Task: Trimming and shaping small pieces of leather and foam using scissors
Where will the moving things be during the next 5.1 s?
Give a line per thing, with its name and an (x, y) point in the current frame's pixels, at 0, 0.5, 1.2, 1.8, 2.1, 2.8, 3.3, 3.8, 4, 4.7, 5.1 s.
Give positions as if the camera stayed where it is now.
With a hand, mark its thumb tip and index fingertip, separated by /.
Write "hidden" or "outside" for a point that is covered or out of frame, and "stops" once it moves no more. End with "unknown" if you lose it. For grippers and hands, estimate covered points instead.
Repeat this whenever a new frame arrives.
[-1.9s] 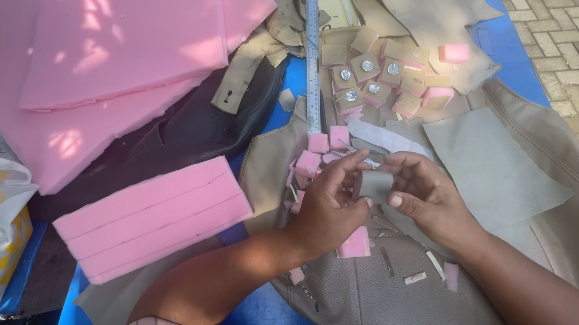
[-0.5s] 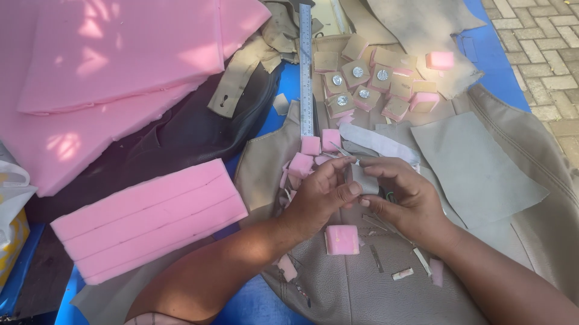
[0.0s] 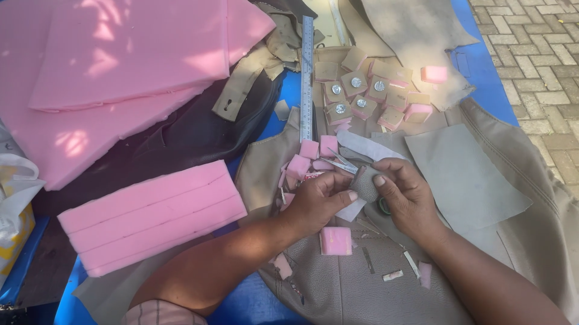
black-handled scissors: (364, 175) (364, 175) (375, 181) (369, 180) (373, 148) (361, 179) (365, 179) (363, 181) (361, 184) (361, 196) (358, 198)
small grey leather piece: (363, 187) (366, 184) (341, 176) (322, 160) (317, 157) (316, 154) (317, 154) (343, 181) (344, 186) (352, 206) (352, 205)
small pink foam block: (353, 177) (355, 176) (354, 180) (333, 159) (329, 156) hidden hidden hidden hidden hidden hidden
left hand: (359, 192)/(360, 183) (356, 187)/(358, 168) (339, 172)/(346, 166) (318, 151)/(333, 147) (313, 149)/(330, 142) (311, 151)/(321, 143) (314, 156)/(320, 141) (338, 188)/(347, 179) (339, 190)/(350, 182) (348, 203)/(337, 207) (346, 203)/(324, 206)
right hand: (385, 177)/(378, 165) (360, 200)/(367, 165) (382, 211)/(402, 203) (389, 199)/(398, 194) (399, 172)/(396, 180) (412, 218)/(380, 228) (421, 213)/(397, 228) (419, 218)/(383, 232) (417, 224)/(396, 232) (423, 228)/(393, 240) (410, 230)/(397, 235)

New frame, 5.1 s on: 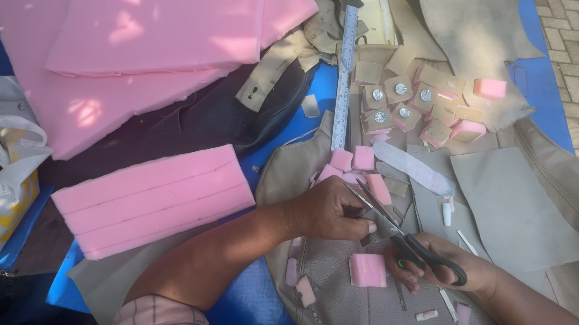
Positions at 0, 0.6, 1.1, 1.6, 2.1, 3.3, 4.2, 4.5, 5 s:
black-handled scissors: (397, 232) (425, 207) (439, 192) (428, 199) (437, 195) (439, 224) (425, 220) (438, 195) (415, 204)
small grey leather piece: (378, 229) (388, 210) (382, 204) (379, 201) (382, 206) (374, 222) (385, 216) (384, 224) (396, 196)
small pink foam block: hidden (376, 213) (391, 204) (391, 216) (401, 211) (399, 219) (394, 219) (405, 211) (393, 210)
left hand: (372, 225)/(345, 225) (389, 232)/(390, 218) (383, 213)/(393, 200) (379, 217)/(389, 200) (369, 211)/(395, 193) (388, 229)/(400, 209) (399, 234)/(402, 212) (397, 237)/(401, 216) (392, 223)/(384, 209)
right hand: (448, 273)/(423, 269) (405, 232)/(426, 204) (416, 221)/(432, 197) (407, 225)/(423, 206) (415, 218)/(435, 201) (409, 237)/(430, 214) (405, 234)/(422, 213) (412, 220)/(430, 201) (399, 236)/(422, 208)

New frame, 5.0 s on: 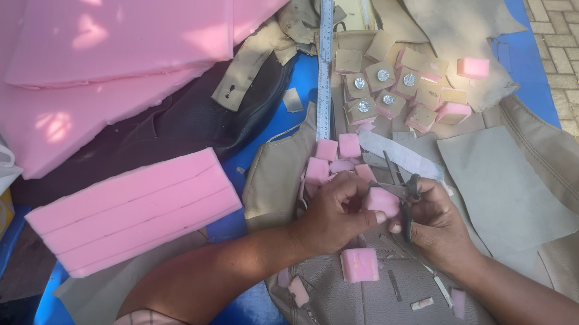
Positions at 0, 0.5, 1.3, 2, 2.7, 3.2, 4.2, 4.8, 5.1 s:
black-handled scissors: (404, 194) (371, 222) (392, 221) (378, 212) (378, 207) (381, 206) (396, 201) (392, 231) (394, 232)
small grey leather piece: (384, 188) (366, 166) (338, 131) (368, 168) (369, 168) (374, 174) (370, 185) (371, 218) (370, 224)
small pink foam block: (382, 202) (381, 222) (316, 148) (349, 180) (349, 181) (354, 186) (334, 233) stops
left hand: (381, 216)/(373, 202) (380, 245)/(382, 215) (324, 149)/(321, 140) (356, 186)/(359, 167) (354, 183)/(358, 173) (359, 191)/(364, 171) (333, 181)/(354, 140) (371, 221)/(374, 200) (372, 224)/(378, 205)
right hand: (390, 228)/(411, 197) (395, 241)/(393, 213) (392, 274)/(380, 263) (379, 258)/(391, 256) (381, 256)/(391, 256) (388, 256)/(397, 251) (421, 258)/(411, 256) (455, 289)/(417, 286) (464, 285)/(421, 292)

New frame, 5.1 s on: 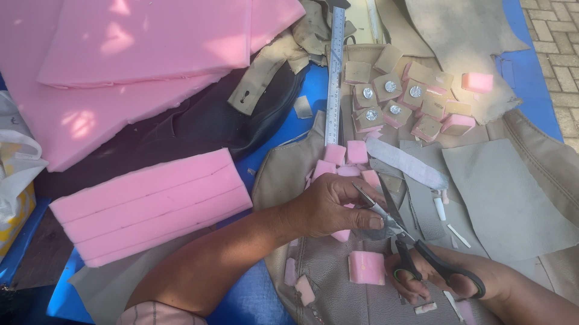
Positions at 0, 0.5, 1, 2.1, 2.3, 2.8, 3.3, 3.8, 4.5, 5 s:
black-handled scissors: (400, 232) (394, 233) (392, 234) (391, 231) (392, 230) (446, 196) (448, 178) (427, 172) (449, 192) (404, 197)
small grey leather piece: (376, 226) (372, 228) (372, 228) (372, 230) (372, 227) (380, 219) (375, 202) (372, 205) (367, 194) (364, 189)
left hand: (378, 225)/(384, 208) (377, 228)/(380, 220) (376, 228)/(383, 216) (378, 228)/(382, 219) (377, 225)/(379, 217) (391, 228)/(375, 221) (375, 188)/(353, 204) (366, 182)/(360, 194) (375, 198)/(371, 202) (369, 192)/(373, 194)
right hand: (467, 281)/(425, 293) (457, 283)/(424, 287) (442, 282)/(425, 289) (446, 279)/(418, 292) (434, 276)/(420, 289) (418, 245)/(418, 246) (407, 207)/(402, 209) (391, 213)/(387, 196) (391, 220)/(393, 200) (376, 228)/(380, 211)

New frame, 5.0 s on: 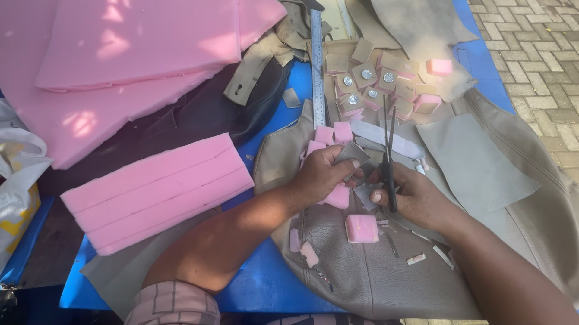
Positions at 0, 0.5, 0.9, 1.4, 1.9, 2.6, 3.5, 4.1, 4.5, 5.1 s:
black-handled scissors: (388, 162) (388, 160) (384, 163) (378, 170) (376, 168) (373, 172) (370, 184) (367, 184) (367, 180) (372, 165)
small grey leather piece: (354, 160) (354, 159) (356, 160) (354, 161) (350, 151) (351, 150) (354, 155) (353, 154) (356, 150) (321, 123)
left hand: (358, 162)/(362, 164) (356, 163)/(360, 165) (358, 164)/(361, 167) (359, 164)/(360, 165) (351, 153)/(359, 158) (356, 155)/(355, 157) (361, 165)/(364, 164) (364, 165)/(365, 164) (360, 163)/(369, 163) (330, 130)/(333, 140)
right hand: (367, 190)/(370, 180) (371, 190)/(378, 176) (369, 188)/(375, 176) (366, 197)/(374, 182) (366, 198)/(372, 184) (370, 197)/(387, 190) (368, 220)/(379, 212) (361, 210)/(374, 200) (372, 208)/(380, 204) (379, 203)/(400, 194)

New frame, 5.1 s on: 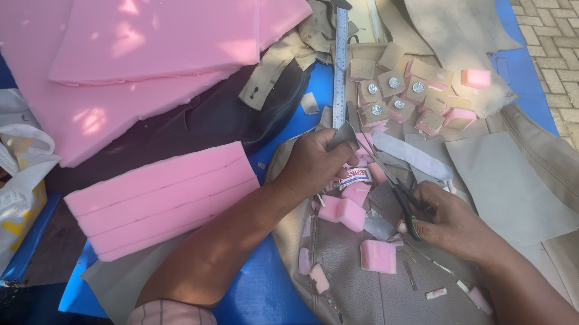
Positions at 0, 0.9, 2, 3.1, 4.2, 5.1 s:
black-handled scissors: (393, 182) (384, 190) (390, 183) (401, 188) (399, 202) (407, 216)
small grey leather piece: (343, 137) (354, 156) (366, 172) (373, 173) (372, 189) (379, 204)
left hand: (352, 146)/(354, 156) (356, 169)/(362, 173) (363, 173)/(377, 180) (375, 176)/(374, 134) (373, 189)/(373, 173) (384, 206)/(390, 196)
right hand: (398, 224)/(422, 216) (389, 232)/(414, 228) (416, 234)/(408, 231) (441, 231)/(421, 234) (457, 255)/(422, 249) (477, 270)/(426, 264)

